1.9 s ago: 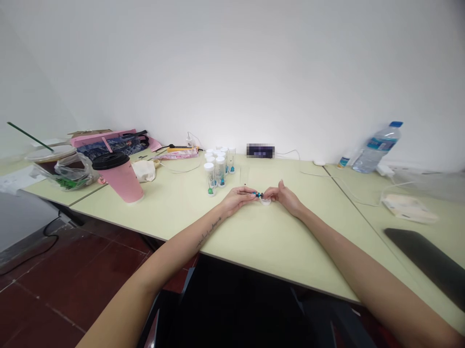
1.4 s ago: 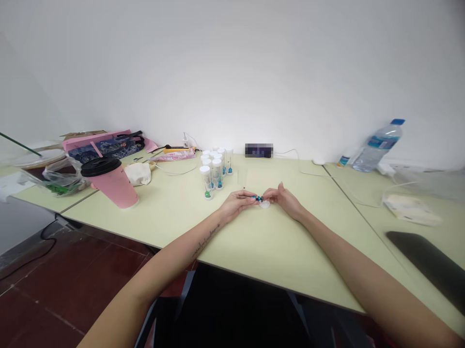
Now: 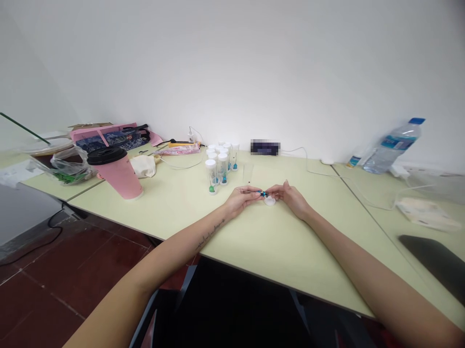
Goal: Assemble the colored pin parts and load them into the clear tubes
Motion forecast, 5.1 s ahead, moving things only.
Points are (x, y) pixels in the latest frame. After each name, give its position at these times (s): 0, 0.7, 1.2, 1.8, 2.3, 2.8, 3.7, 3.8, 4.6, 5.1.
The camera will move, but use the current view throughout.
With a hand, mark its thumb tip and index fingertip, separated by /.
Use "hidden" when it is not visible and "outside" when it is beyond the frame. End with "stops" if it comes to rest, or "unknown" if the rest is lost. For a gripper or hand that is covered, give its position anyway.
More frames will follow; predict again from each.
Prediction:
right hand: (284, 181)/(267, 193) (278, 185)/(266, 192) (268, 195)/(265, 198) (264, 198)/(263, 196) (265, 198)/(264, 197) (265, 197)/(264, 198) (266, 196)/(264, 198) (268, 193)/(265, 197) (276, 189)/(265, 194) (278, 189)/(263, 191)

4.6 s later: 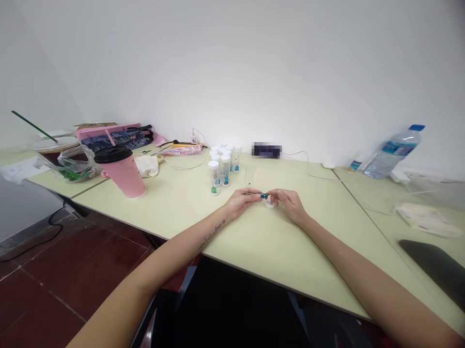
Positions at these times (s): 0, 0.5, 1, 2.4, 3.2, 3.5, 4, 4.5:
right hand: (278, 191)/(267, 196) (280, 191)/(265, 193) (281, 191)/(266, 195) (280, 189)/(267, 196) (281, 190)/(266, 195) (266, 199)/(264, 199) stops

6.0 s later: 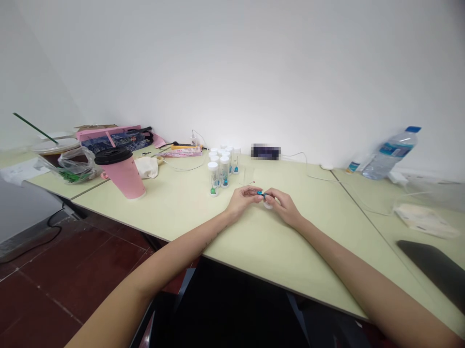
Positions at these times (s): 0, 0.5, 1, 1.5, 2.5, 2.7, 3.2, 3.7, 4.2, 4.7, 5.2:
blue pin assembly: (261, 194) (260, 195) (265, 203) (267, 195) (283, 177) (274, 183) (264, 182) (252, 186) (249, 189) (250, 191) (251, 195)
clear plastic tube: (248, 177) (248, 177) (248, 177) (246, 181) (258, 188) (254, 188) (249, 183) (253, 187) (255, 187) (251, 184) (257, 186)
white tube cap: (268, 206) (268, 206) (268, 206) (268, 206) (268, 206) (268, 206) (268, 206) (268, 206) (268, 206) (270, 202) (273, 192)
left hand: (264, 199)/(262, 191) (267, 199)/(263, 195) (269, 201)/(276, 202) (246, 182)/(245, 186) (254, 197)/(257, 187) (252, 195)/(255, 184) (247, 188)/(250, 177) (248, 188)/(252, 178) (251, 191)/(253, 181) (254, 190)/(250, 187) (256, 199)/(255, 188)
right hand: (266, 196)/(265, 202) (269, 195)/(267, 206) (280, 185)/(272, 190) (286, 180)/(281, 186) (310, 174)/(305, 177) (299, 176)/(294, 177) (286, 183)/(281, 181) (278, 191)/(267, 187) (276, 192)/(268, 184) (267, 209)/(265, 201) (270, 197)/(271, 185)

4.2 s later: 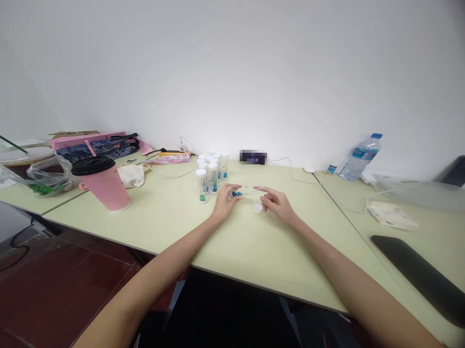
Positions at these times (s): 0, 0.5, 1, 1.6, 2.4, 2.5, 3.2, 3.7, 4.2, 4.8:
blue pin assembly: (237, 194) (239, 196) (239, 200) (239, 201) (246, 206) (250, 208) (254, 214) stops
clear plastic tube: (243, 192) (239, 189) (245, 191) (250, 196) (256, 198) (258, 199) (260, 205) (257, 209) stops
white tube cap: (257, 208) (257, 206) (260, 196) (266, 191) (268, 189) (268, 190) (269, 192) (261, 197) stops
left hand: (239, 197)/(241, 187) (243, 195)/(238, 192) (245, 203)/(243, 193) (244, 204)/(248, 192) (253, 213)/(255, 197) (255, 216)/(257, 199) (258, 223)/(260, 206) (260, 225)/(259, 218) stops
right hand: (263, 196)/(255, 188) (255, 213)/(254, 205) (258, 201)/(258, 189) (265, 192)/(262, 185) (267, 191)/(262, 179) (264, 193)/(262, 180) (266, 195)/(264, 184) (258, 204)/(254, 191) stops

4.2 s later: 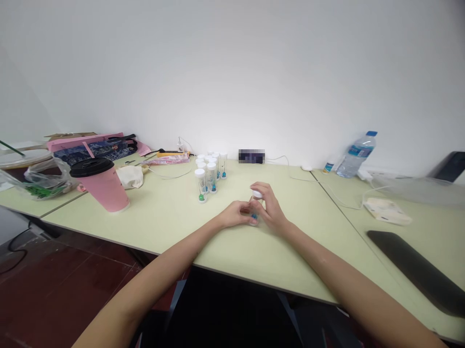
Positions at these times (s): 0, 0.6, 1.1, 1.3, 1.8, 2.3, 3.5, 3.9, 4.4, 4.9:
right hand: (255, 200)/(250, 189) (255, 200)/(251, 190) (255, 200)/(251, 189) (256, 200)/(251, 189) (261, 197)/(251, 189) stops

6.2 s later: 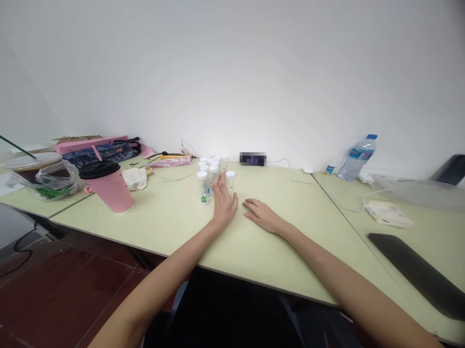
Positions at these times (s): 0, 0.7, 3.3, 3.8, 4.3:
clear plastic tube: (230, 187) hidden (216, 186) stops
white tube cap: (230, 175) hidden (215, 172) stops
left hand: (234, 193)/(226, 173) (224, 176)/(230, 171) unknown
right hand: (245, 213)/(241, 204) (246, 213)/(241, 205) (226, 174)/(227, 169) (246, 196)/(242, 191) (262, 202)/(259, 196)

